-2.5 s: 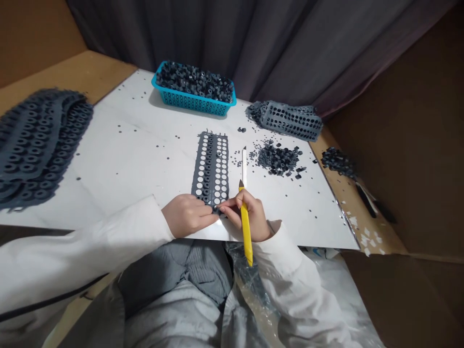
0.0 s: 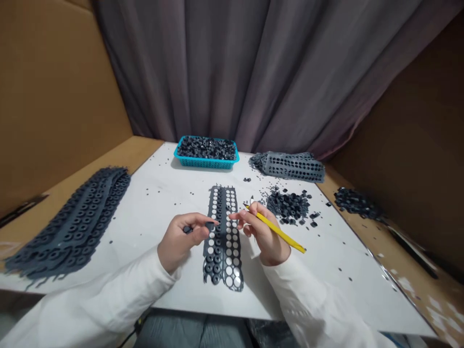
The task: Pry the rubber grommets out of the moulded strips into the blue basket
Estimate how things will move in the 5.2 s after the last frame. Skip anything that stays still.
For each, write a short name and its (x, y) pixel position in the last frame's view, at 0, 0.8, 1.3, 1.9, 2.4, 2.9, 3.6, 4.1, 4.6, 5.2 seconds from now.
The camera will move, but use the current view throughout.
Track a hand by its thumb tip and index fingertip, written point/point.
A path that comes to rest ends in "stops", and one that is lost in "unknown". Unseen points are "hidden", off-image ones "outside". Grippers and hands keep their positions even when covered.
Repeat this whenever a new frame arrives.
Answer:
yellow craft knife: (276, 230) (259, 226) (257, 226) (257, 223) (256, 223) (258, 222) (258, 223) (259, 223) (263, 228) (240, 226)
left hand: (208, 229)/(213, 227) (220, 139)/(217, 140) (223, 138)/(221, 139) (226, 138)/(225, 136) (226, 138)/(225, 136) unknown
right hand: (241, 210)/(254, 215) (241, 209)/(252, 215) (239, 210)/(251, 215) (241, 209)/(250, 214) (240, 210)/(250, 214) (240, 207)/(251, 213) (241, 209)/(251, 214) (242, 210)/(253, 213) (244, 206)/(254, 214) (233, 214)/(238, 212)

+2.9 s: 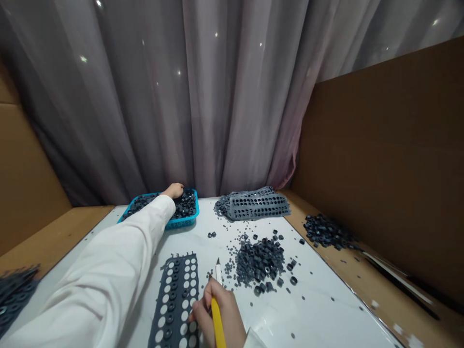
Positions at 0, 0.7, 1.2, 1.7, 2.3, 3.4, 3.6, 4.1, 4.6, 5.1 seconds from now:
yellow craft knife: (217, 321) (217, 322) (218, 322) (225, 332) (198, 331) outside outside outside outside outside
grey moulded rubber strip: (176, 304) (176, 304) (176, 304) (176, 304) outside outside outside outside outside outside
right hand: (191, 299)/(208, 305) (193, 302)/(209, 306) (194, 305)/(209, 306) (196, 297)/(211, 304) (189, 308)/(193, 306) outside outside outside outside outside

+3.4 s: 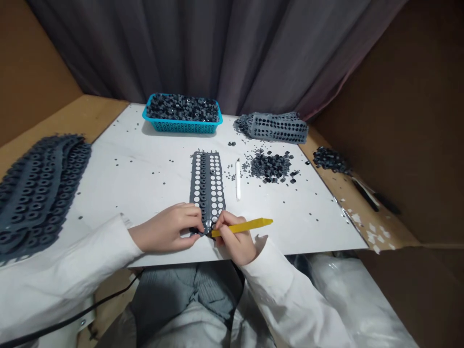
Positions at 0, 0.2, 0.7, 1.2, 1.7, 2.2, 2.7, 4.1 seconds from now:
left hand: (199, 233)/(203, 234) (198, 232)/(203, 233) (203, 233)/(207, 232) (207, 222)/(206, 229) (204, 239)/(201, 234) (204, 235)/(196, 237) (200, 238)/(196, 240) (195, 241)/(191, 244)

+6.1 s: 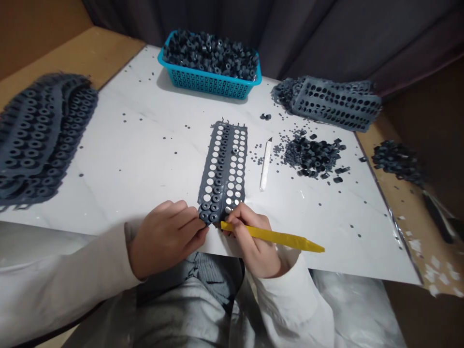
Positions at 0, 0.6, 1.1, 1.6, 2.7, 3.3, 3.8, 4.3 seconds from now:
yellow craft knife: (270, 236) (269, 229) (269, 229) (267, 233) (260, 207) stops
left hand: (205, 226)/(202, 227) (199, 224)/(195, 229) (195, 225)/(192, 228) (206, 234)/(205, 228) (206, 232)/(210, 234) (205, 232)/(208, 234) (206, 232)/(208, 237) (209, 233)/(210, 237)
right hand: (234, 219)/(232, 229) (235, 216)/(232, 226) (235, 217)/(233, 227) (234, 227)/(230, 221) (228, 221)/(225, 221) (229, 224)/(224, 226) (226, 225)/(224, 225) (225, 224)/(224, 224)

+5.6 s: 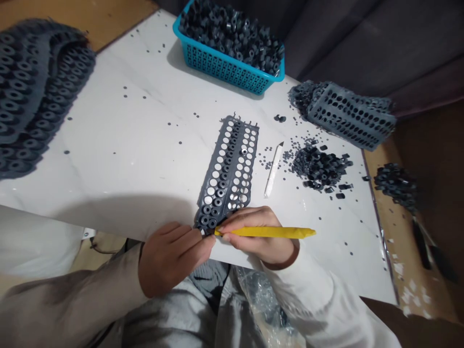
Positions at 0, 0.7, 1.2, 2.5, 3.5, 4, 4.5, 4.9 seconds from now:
yellow craft knife: (263, 232) (261, 235) (259, 226) (268, 238) (268, 239) (268, 234) (269, 233) (254, 293)
left hand: (209, 239)/(212, 242) (206, 242)/(212, 243) (205, 240)/(209, 242) (209, 235)/(204, 237) (202, 241)/(206, 244) (203, 248)/(207, 247) (199, 245)/(206, 248) (195, 234)/(199, 236)
right hand: (225, 239)/(219, 235) (222, 243)/(213, 233) (220, 236)/(214, 227) (227, 241)/(219, 235) (225, 241)/(218, 233) (224, 238)/(218, 231) (229, 232)/(222, 233) (222, 261)/(229, 264)

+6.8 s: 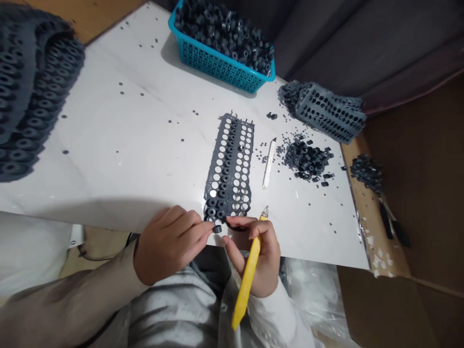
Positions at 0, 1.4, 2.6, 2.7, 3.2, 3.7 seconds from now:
yellow craft knife: (249, 270) (275, 226) (319, 238) (352, 251) (270, 225) (264, 225)
grey moulded rubber strip: (230, 167) (240, 172) (242, 174) (242, 174) (235, 169) (234, 167)
small black rubber grommet: (217, 229) (217, 229) (209, 191) hidden hidden hidden
left hand: (204, 229)/(209, 226) (221, 216)/(224, 209) (207, 191)/(220, 192) (210, 185)/(218, 189) (210, 216)/(217, 212) (206, 212)/(204, 220)
right hand: (227, 237)/(249, 242) (245, 212)/(238, 221) (267, 216)/(258, 225) (277, 215)/(267, 222) (237, 213)/(228, 220) (233, 211)/(227, 221)

